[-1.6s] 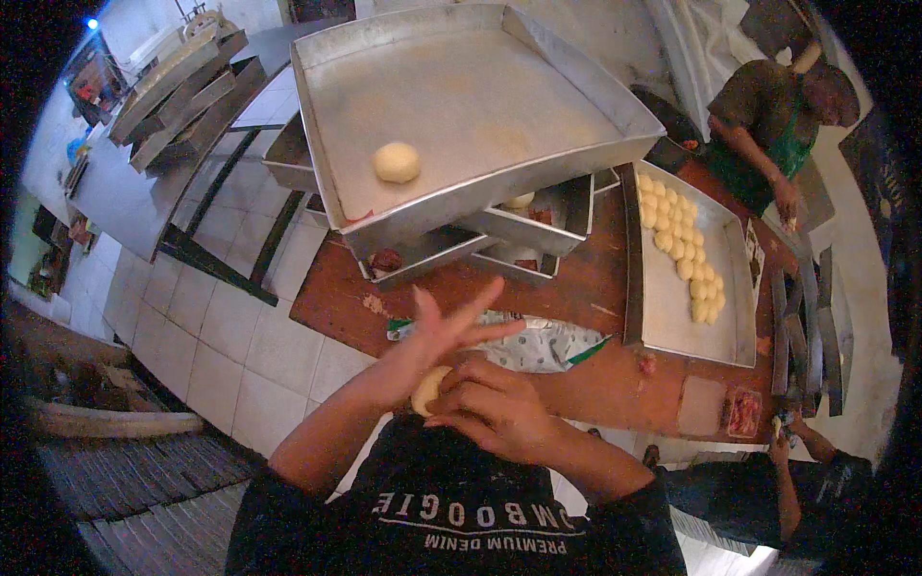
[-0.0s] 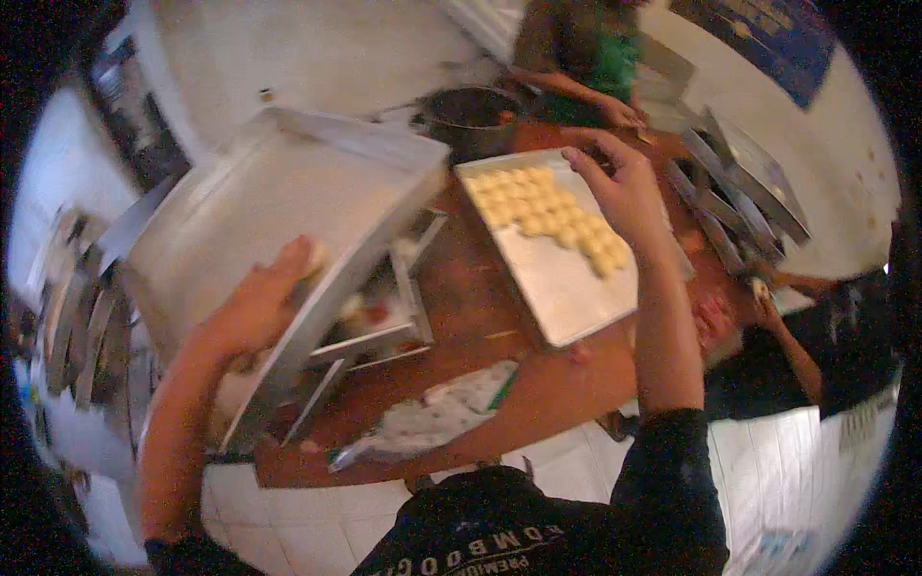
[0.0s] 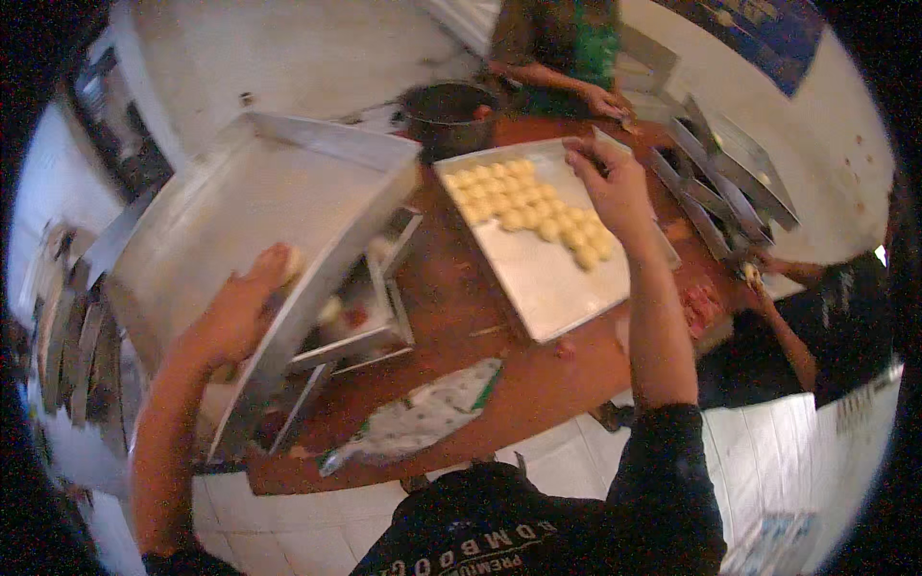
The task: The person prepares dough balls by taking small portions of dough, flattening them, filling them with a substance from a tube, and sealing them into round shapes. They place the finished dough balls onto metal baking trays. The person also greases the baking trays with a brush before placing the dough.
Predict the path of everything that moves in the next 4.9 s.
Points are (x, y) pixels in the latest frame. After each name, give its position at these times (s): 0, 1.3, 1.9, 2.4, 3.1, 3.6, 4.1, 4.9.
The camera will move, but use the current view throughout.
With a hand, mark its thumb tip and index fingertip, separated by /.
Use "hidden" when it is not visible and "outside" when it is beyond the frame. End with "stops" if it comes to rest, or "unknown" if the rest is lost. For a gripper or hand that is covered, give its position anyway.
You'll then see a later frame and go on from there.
pale dough ball: hidden (278, 504) (325, 455) (317, 463) (323, 473) (360, 465) (352, 502) (326, 457)
left hand: (282, 310)/(277, 249) (284, 504)/(287, 502) (310, 462)/(324, 448) (332, 485)/(312, 455) (311, 470)/(316, 442) (336, 448)/(359, 437) (321, 457)/(370, 455) (353, 437)/(331, 438)
right hand: (575, 158)/(575, 145) (363, 464)/(351, 430) (366, 447)/(356, 423) (370, 452)/(363, 427) (367, 487)/(341, 477) (368, 464)/(362, 446) (384, 492)/(355, 487) (359, 475)/(328, 448)

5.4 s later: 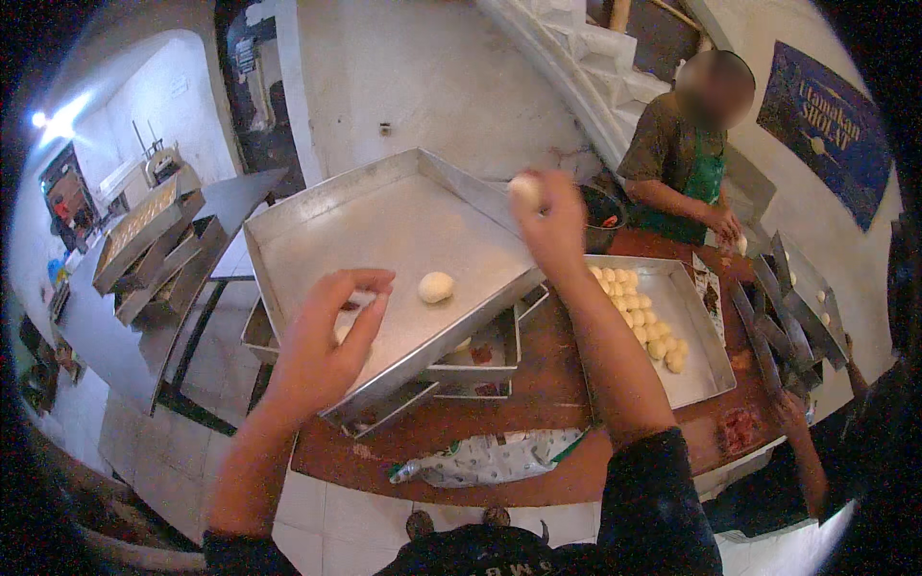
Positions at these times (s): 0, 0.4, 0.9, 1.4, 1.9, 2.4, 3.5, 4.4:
pale dough ball: (526, 192) (492, 258) stops
pale dough ball: hidden hidden hidden (529, 411) (337, 493) (417, 470) (396, 473) (443, 461)
white and green filling pouch: (487, 458) (487, 458) (487, 458) (487, 458) (495, 459) (498, 456) (520, 453) (520, 453)
left hand: (378, 309)/(386, 277) (473, 269)/(487, 230) (526, 273)/(523, 226) (474, 469)/(470, 436) (352, 500)/(346, 489) (412, 463)/(418, 461) (411, 506)/(379, 460) (426, 435)/(451, 436)
right hand: (516, 197)/(528, 176) (548, 353)/(549, 334) (600, 325)/(602, 315) (548, 420)/(552, 391) (425, 484)/(428, 455) (441, 465)/(440, 451) (415, 495)/(397, 447) (465, 479)/(459, 457)

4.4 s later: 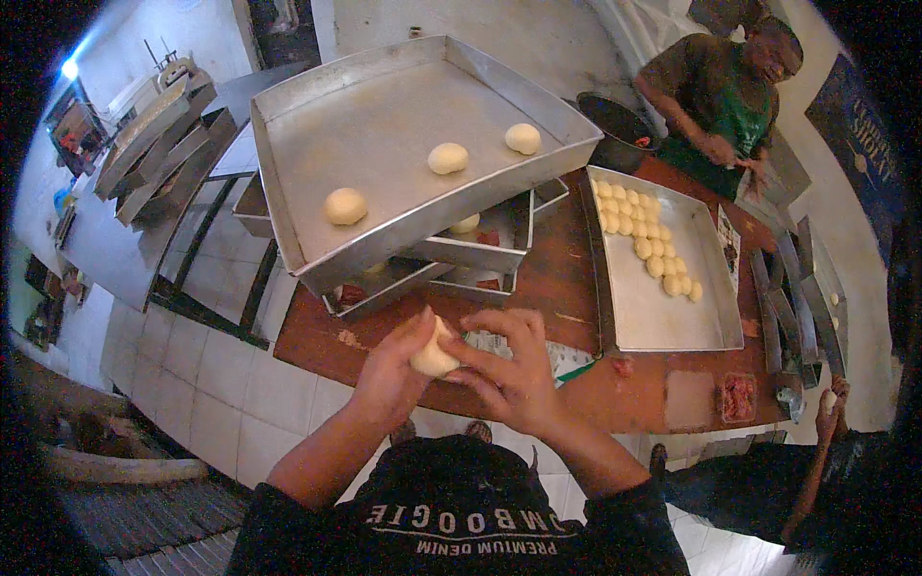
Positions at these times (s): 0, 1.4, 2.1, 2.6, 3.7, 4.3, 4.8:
pale dough ball: (435, 350) (356, 368) (310, 148) (319, 151) stops
pale dough ball: hidden hidden hidden (635, 280) (325, 388) (423, 366) (407, 356)
white and green filling pouch: (533, 357) (533, 357) (533, 357) (533, 357) (501, 363) (510, 363) (510, 359)
left hand: (420, 316)/(448, 323) (367, 323)/(356, 312) (298, 156)/(317, 126) (303, 157)/(316, 117) (328, 380)/(332, 375) (402, 350)/(415, 350) (408, 379)/(403, 344)
right hand: (456, 376)/(454, 347) (363, 408)/(314, 374) (385, 51)/(381, 30) (634, 278)/(636, 271) (425, 371)/(436, 341) (441, 359)/(444, 332) (431, 361)/(445, 341)

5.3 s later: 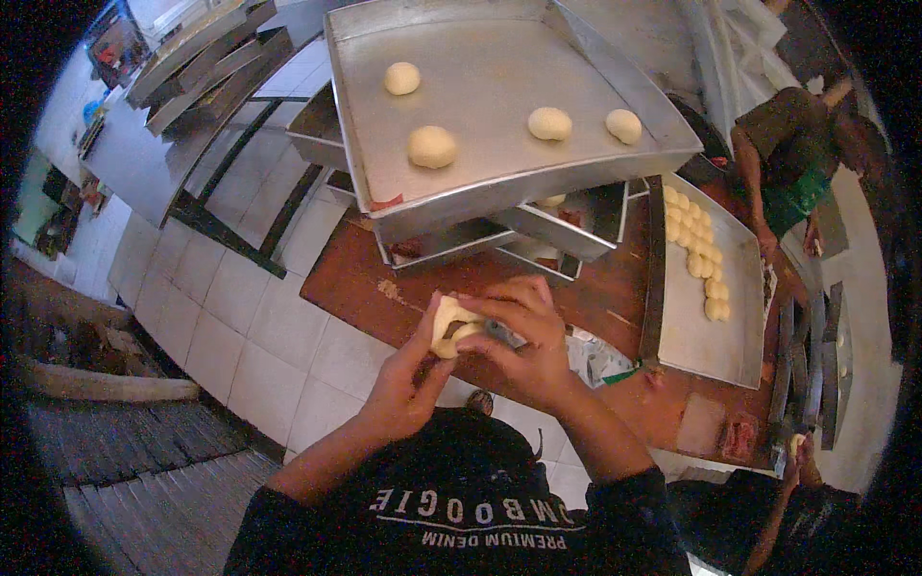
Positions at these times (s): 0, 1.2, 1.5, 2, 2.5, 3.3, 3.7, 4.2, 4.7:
pale dough ball: (452, 325) (469, 346) (462, 379) (456, 323) (577, 2) (497, 56) stops
pale dough ball: hidden hidden hidden hidden hidden (706, 281) (742, 283) (366, 338) (447, 316)
white and green filling pouch: (573, 353) (573, 353) (573, 353) (573, 353) (573, 353) (573, 353) (573, 353) (545, 336) (553, 352)
left hand: (449, 365)/(440, 299) (471, 307)/(498, 327) (478, 291)/(536, 292) (500, 322)/(482, 309) (431, 361)/(423, 322) (450, 363)/(451, 351) (477, 353)/(479, 341) (372, 332)/(377, 320) (454, 318)/(452, 301)
right hand: (463, 353)/(469, 297) (495, 361)/(498, 337) (487, 403)/(489, 388) (521, 337)/(532, 290) (569, 22)/outside (710, 288)/(713, 283) (741, 286)/(761, 261) (484, 329)/(504, 290) (488, 347)/(483, 320)

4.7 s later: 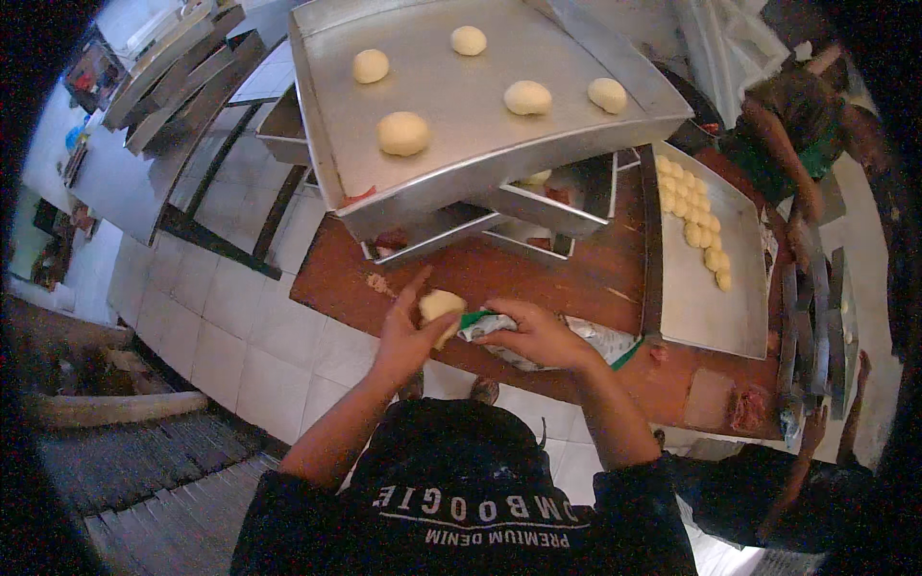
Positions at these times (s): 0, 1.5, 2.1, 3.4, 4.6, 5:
pale dough ball: (441, 310) (445, 312) (480, 325) (445, 374) outside (537, 34)
white and green filling pouch: (550, 341) (540, 324) stops
left hand: (448, 311)/(445, 294) (442, 300)/(454, 280) (471, 310)/(481, 305) (403, 258)/(514, 270) (410, 301)/(395, 279) (395, 306)/(373, 285)
right hand: (483, 339)/(477, 312) (475, 352)/(467, 325) (490, 336)/(492, 313) (471, 399)/(471, 385) outside (743, 131)/(744, 131)

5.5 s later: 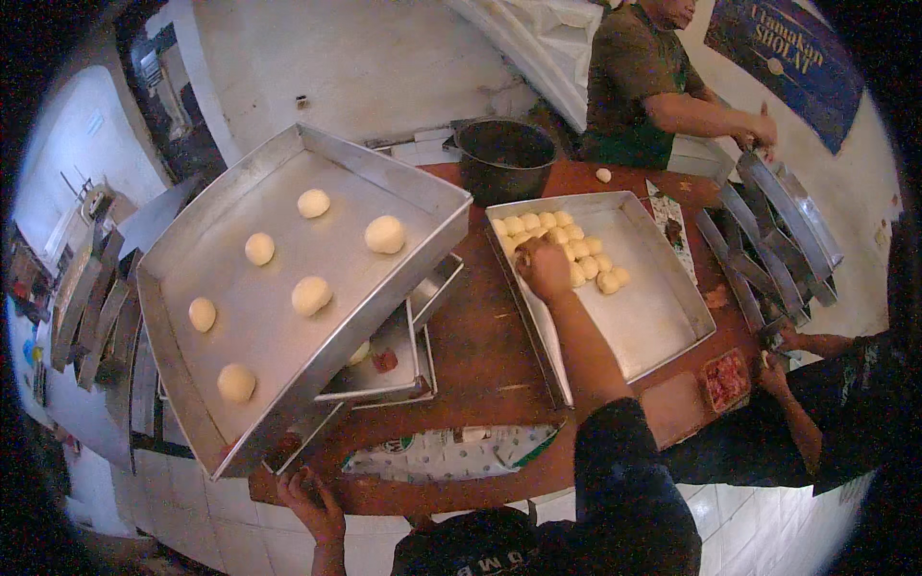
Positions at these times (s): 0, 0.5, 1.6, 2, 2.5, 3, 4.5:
pale dough ball: (524, 256) (408, 490) (374, 477) (363, 467) (330, 499) (327, 510) (347, 507)
left hand: (318, 480)/(300, 474) (411, 500)/(394, 469) (358, 475)/(365, 460) (377, 486)/(366, 459) (345, 530)/(317, 483) (303, 494)/(325, 481) (391, 511)/(353, 463)
right hand: (525, 258)/(525, 249) (429, 479)/(423, 453) (406, 468)/(396, 437) (393, 469)/(396, 442) (370, 502)/(342, 455) (367, 533)/(338, 521) (365, 491)/(358, 490)

